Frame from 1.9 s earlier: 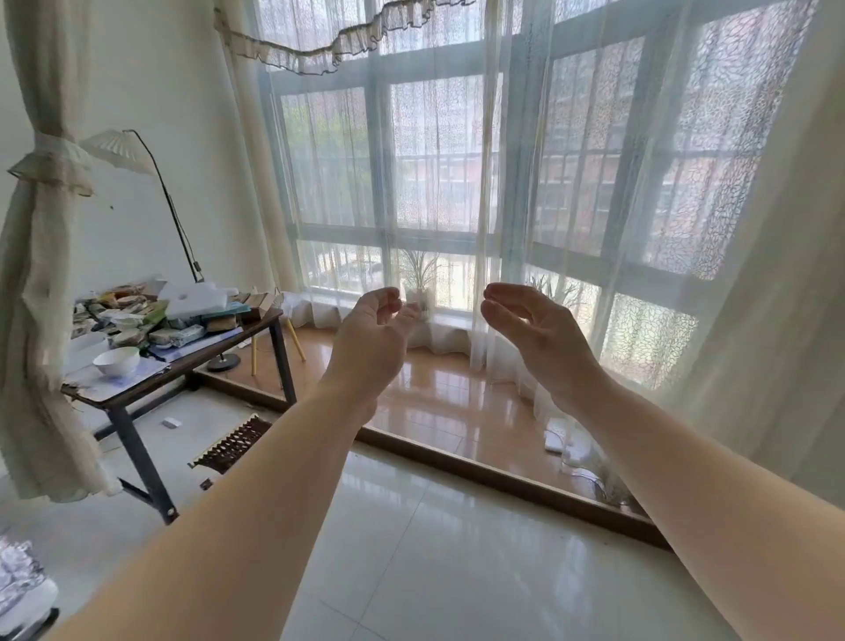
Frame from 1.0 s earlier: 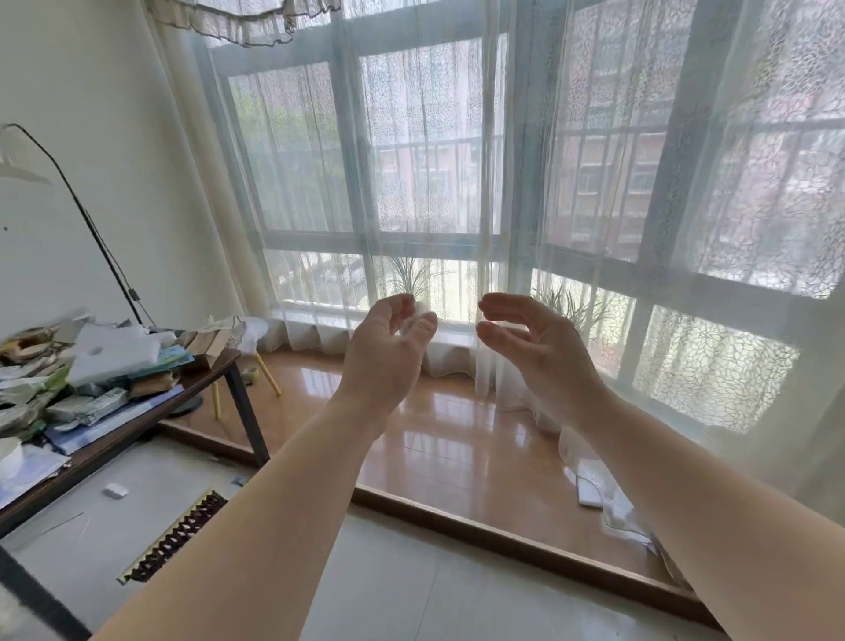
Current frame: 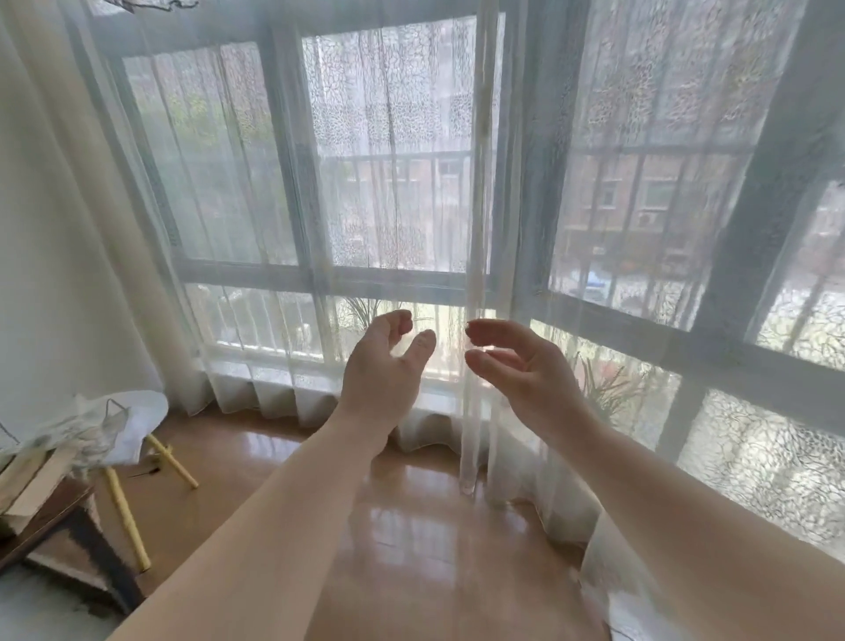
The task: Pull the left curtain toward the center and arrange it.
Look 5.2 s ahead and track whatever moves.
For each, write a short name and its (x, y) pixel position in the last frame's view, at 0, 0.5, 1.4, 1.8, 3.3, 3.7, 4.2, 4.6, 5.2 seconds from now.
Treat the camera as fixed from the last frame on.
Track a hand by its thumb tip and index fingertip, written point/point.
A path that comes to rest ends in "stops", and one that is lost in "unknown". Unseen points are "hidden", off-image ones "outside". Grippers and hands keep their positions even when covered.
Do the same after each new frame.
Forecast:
sheer white lace curtain: (310, 205) (310, 205) (310, 205) (310, 205) (385, 169) (360, 160) (327, 149) (321, 149) (259, 131)
sheer white lace curtain: (667, 258) (667, 258) (667, 258) (537, 141) (535, 143) (535, 143) hidden hidden hidden
left hand: (429, 329)/(413, 313) (438, 277)/(425, 268) (470, 183)/(458, 181) (474, 174)/(460, 175) (454, 185)/(453, 177) (423, 181)/(412, 164) (383, 168)/(367, 146) (341, 170)/(343, 142) (307, 146)/(292, 122)
right hand: (466, 355)/(468, 325) (462, 290)/(464, 277) (472, 194)/(489, 185) (467, 194)/(463, 197) (449, 159)/(464, 154) (412, 149)/(431, 137) (365, 140)/(374, 132) (348, 127)/(368, 120) (293, 113)/(297, 102)

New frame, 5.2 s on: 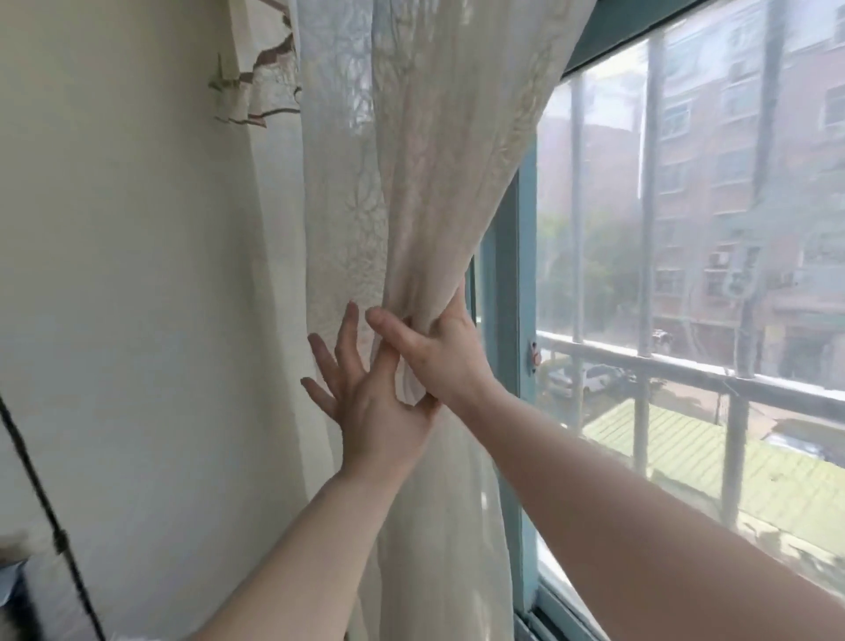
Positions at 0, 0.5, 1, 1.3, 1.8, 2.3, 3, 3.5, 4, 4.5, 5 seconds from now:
sheer white lace curtain: (416, 291) (337, 303) (305, 297) (297, 310) (303, 289) (310, 294) (297, 287) (287, 278) (280, 285) (284, 279) (278, 275)
left hand: (441, 384)/(402, 317) (333, 355)/(313, 312) (278, 342)/(268, 301) (275, 347)/(258, 306) (262, 332)/(256, 297) (277, 319)/(272, 286) (281, 312)/(283, 295) (272, 314)/(278, 304) (284, 317)/(266, 301) (268, 313)/(265, 300) unknown
right hand: (366, 311)/(423, 259) (291, 280)/(333, 245) (265, 282)/(289, 264) (263, 299)/(272, 295) (268, 299)/(299, 284) (299, 300)/(343, 282) (284, 276)/(281, 261) (281, 290)/(279, 282) (276, 303)/(272, 299) (283, 286)/(311, 279) unknown

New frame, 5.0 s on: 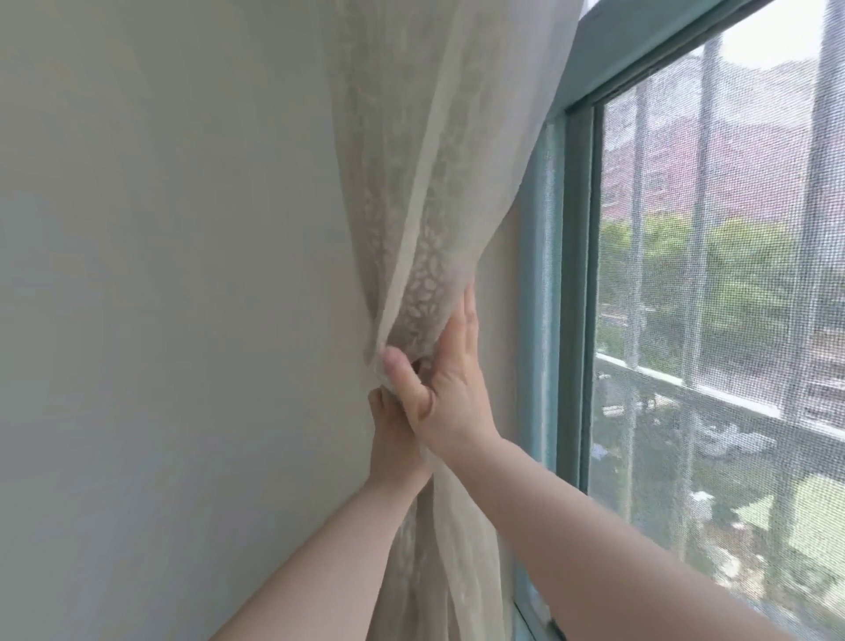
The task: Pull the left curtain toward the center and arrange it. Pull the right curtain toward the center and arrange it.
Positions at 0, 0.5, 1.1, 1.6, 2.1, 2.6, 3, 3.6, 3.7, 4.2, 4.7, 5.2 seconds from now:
sheer white lace curtain: (438, 312) (429, 302) (405, 280) (408, 307) (423, 338) (442, 378) (472, 441) (459, 582) (459, 582) (459, 582) hidden hidden

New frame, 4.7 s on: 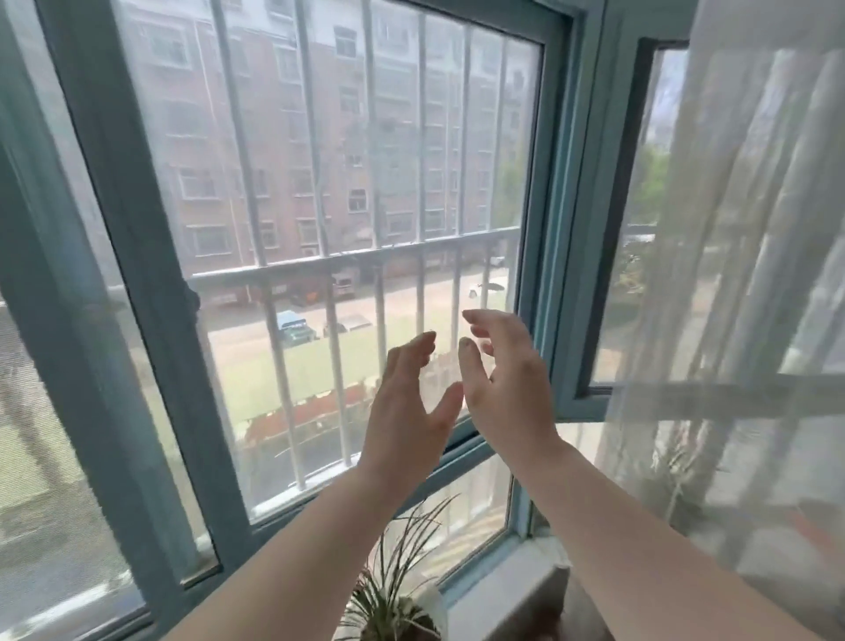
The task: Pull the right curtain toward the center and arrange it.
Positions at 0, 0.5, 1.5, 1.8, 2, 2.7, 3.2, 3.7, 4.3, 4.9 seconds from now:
sheer white lace curtain: (733, 317) (733, 317) (733, 317) (733, 317) (770, 239) outside outside outside outside outside
left hand: (460, 384)/(435, 330) (604, 370)/(587, 326) (664, 297)/(633, 259) (698, 291)/(652, 257) (734, 293)/(683, 254) (826, 264)/(802, 237) outside outside outside outside
right hand: (468, 341)/(466, 316) (617, 330)/(618, 314) (661, 271)/(699, 256) (689, 259)/(732, 243) (706, 242)/(769, 219) (772, 199)/(843, 150) (844, 176)/outside outside outside outside

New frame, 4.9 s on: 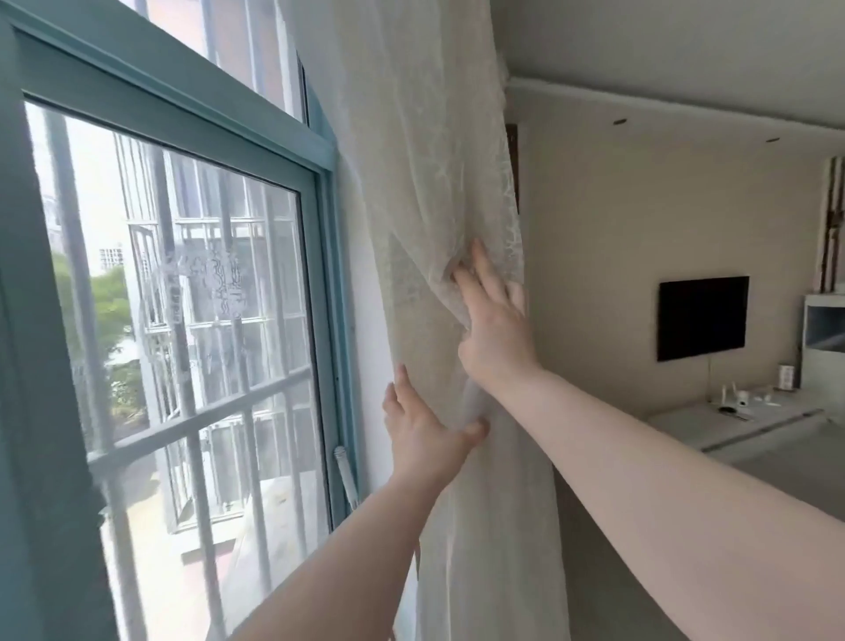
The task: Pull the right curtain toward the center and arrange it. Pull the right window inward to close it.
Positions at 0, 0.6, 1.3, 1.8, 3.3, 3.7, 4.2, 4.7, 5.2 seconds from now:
sheer white lace curtain: (469, 311) (447, 305) (437, 307) (463, 289) (480, 315) (473, 324) (466, 377) stops
left hand: (488, 418)/(402, 361) (495, 383)/(460, 340) (453, 362)/(446, 332) (467, 335)/(450, 285) (469, 366)/(459, 338) (443, 381)/(434, 355) (390, 408)/(384, 374) (275, 471)/(265, 427) (195, 525)/(169, 484)
right hand: (484, 328)/(454, 262) (434, 321)/(440, 255) (434, 291)/(405, 229) (461, 260)/(439, 211) (475, 308)/(463, 266) (462, 321)/(455, 283) (427, 358)/(421, 323) (311, 450)/(295, 416) (223, 486)/(210, 457)

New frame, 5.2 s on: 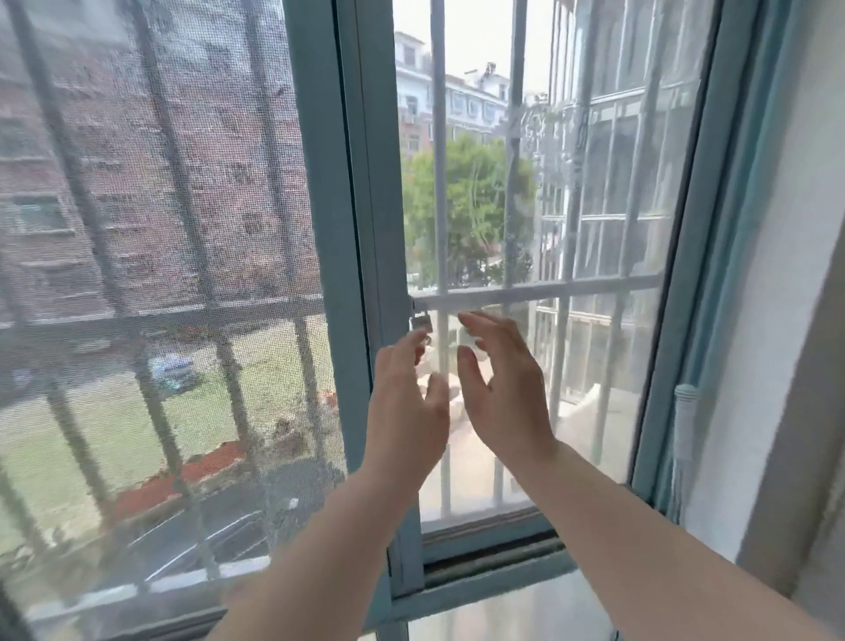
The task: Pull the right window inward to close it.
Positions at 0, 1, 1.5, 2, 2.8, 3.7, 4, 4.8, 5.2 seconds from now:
blue-framed sliding window sash: (191, 317) (191, 317) (220, 296) (245, 297) (302, 286) (444, 291) (453, 291) (554, 286) (566, 280)
left hand: (435, 368)/(427, 325) (408, 388)/(381, 353) (403, 397)/(389, 350) (413, 396)/(403, 348) (452, 386)/(462, 347) (525, 378)/(520, 338) (525, 373)/(527, 333) (591, 367)/(594, 328) (602, 367)/(607, 328)
right hand: (466, 348)/(462, 316) (374, 308)/(402, 264) (364, 310)/(404, 263) (382, 309)/(424, 263) (449, 299)/(492, 260) (510, 303)/(550, 257) (512, 302)/(549, 257) (581, 293)/(622, 251) (595, 290)/(636, 248)

